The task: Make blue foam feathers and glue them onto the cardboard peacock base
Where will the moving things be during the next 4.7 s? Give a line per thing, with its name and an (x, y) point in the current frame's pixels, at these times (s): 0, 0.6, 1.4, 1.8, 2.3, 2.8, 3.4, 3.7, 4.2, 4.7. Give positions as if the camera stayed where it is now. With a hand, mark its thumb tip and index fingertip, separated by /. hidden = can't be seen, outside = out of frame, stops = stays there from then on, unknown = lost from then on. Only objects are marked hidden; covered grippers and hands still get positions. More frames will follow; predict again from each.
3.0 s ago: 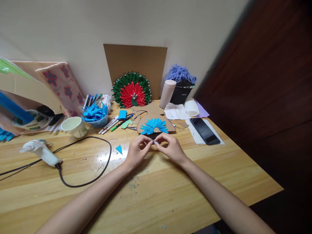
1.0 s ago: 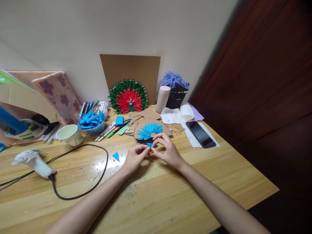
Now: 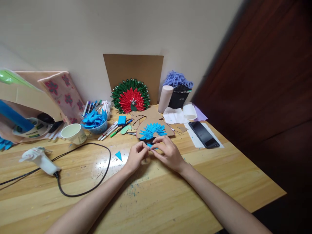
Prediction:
left hand: (150, 147)/(147, 152) (152, 148)/(152, 150) stops

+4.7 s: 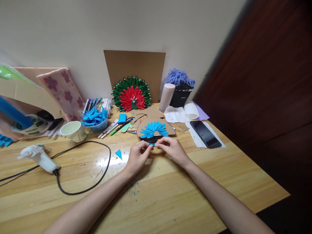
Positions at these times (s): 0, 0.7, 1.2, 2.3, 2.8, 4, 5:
right hand: (156, 144)/(156, 147) (157, 146)/(156, 146) (160, 147)/(155, 148) (157, 148)/(157, 148) (155, 148)/(155, 148) (157, 151)/(155, 150) (156, 147)/(157, 148)

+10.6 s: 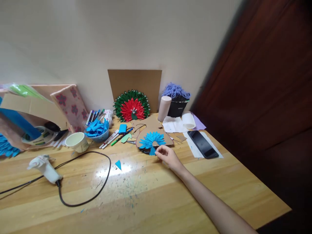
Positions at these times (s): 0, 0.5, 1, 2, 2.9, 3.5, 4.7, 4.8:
small pleated blue foam piece: (153, 151) (137, 163) (64, 186) (30, 178) (37, 181) (37, 181) (39, 183) (39, 183)
white hot glue gun: (46, 168) (46, 168) (46, 168) (64, 172) (61, 178) (60, 179) (57, 181) (57, 181)
right hand: (155, 152)/(158, 154) (138, 164)/(142, 165) (66, 185)/(72, 181) (59, 185)/(62, 182) (59, 188)/(63, 190) stops

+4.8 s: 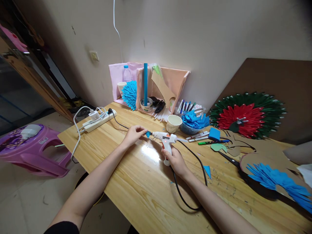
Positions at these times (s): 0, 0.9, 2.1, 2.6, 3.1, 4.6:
small pleated blue foam piece: (149, 135) (148, 134) (146, 132) (139, 133) (209, 163) (279, 195)
white hot glue gun: (166, 143) (165, 143) (164, 144) (156, 127) stops
left hand: (148, 130)/(147, 132) (148, 130)/(146, 132) (147, 129)/(144, 130) (141, 129)/(138, 132) (210, 156)/(203, 159) (277, 188)/(266, 190)
right hand: (163, 149)/(161, 152) (162, 150)/(160, 152) (161, 150)/(159, 150) (153, 132)/(153, 131) (241, 178)/(235, 169) (286, 203)/(286, 197)

